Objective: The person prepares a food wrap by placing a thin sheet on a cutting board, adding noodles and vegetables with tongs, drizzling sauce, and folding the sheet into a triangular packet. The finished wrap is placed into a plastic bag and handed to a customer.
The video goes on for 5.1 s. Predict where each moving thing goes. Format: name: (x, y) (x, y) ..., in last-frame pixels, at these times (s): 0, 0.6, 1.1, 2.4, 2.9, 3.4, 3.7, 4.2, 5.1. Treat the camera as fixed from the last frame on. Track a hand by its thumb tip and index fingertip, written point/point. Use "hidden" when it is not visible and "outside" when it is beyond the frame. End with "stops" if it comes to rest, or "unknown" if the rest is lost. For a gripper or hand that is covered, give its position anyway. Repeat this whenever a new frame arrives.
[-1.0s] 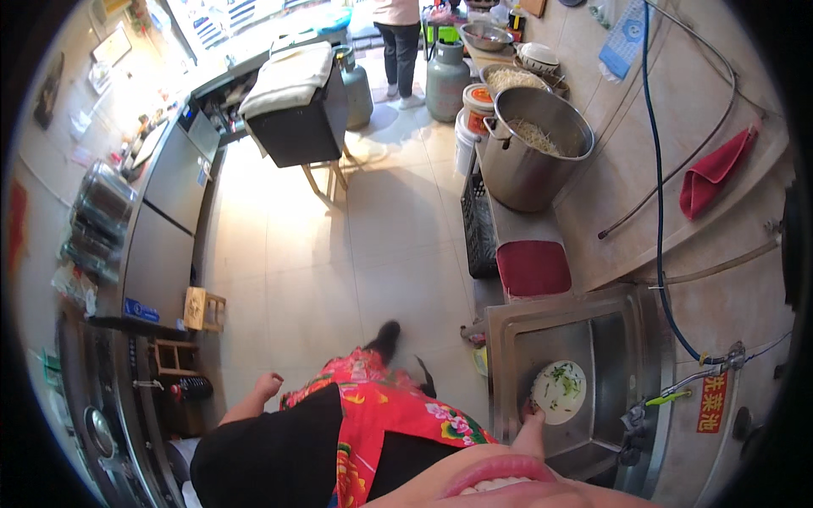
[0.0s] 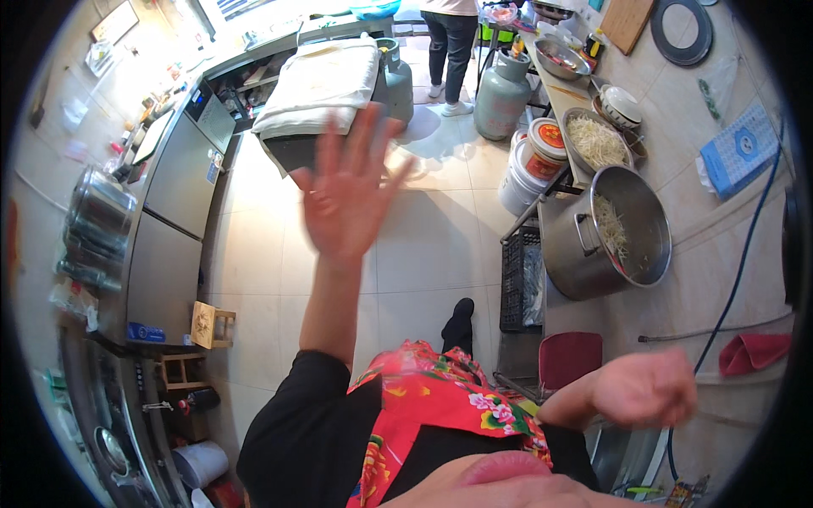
left hand: (308, 166)/(350, 114) (434, 159)/(449, 157) (460, 112)/(479, 107) (434, 139)/(458, 140) (441, 160)/(465, 156) (452, 178)/(474, 174) (430, 161)/(456, 154) (466, 157)/(495, 158) (425, 187)/(452, 174)
right hand: (658, 376)/(653, 355) (451, 198)/(448, 163) (440, 165)/(448, 162) (446, 175)/(455, 178) (422, 131)/(425, 141) (381, 151)/(385, 160) (416, 171)/(421, 162) (397, 193)/(389, 165) (426, 237)/(408, 204)

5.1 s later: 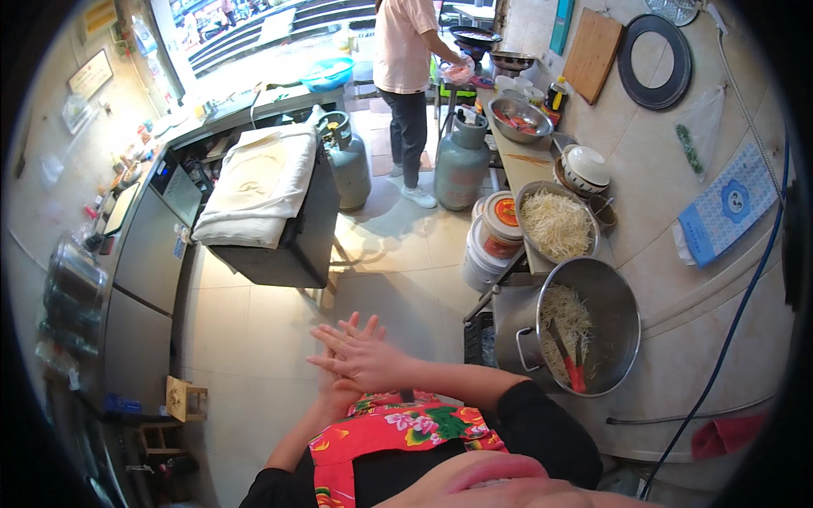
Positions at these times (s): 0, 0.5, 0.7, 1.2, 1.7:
left hand: (335, 333)/(365, 314) (284, 344)/(309, 329) (236, 349)/(255, 333) (186, 335)/(193, 318) (133, 284)/(143, 272)
right hand: (335, 387)/(314, 356) (259, 377)/(258, 360) (235, 376)/(230, 359) (177, 395)/(178, 385) (127, 296)/(131, 291)

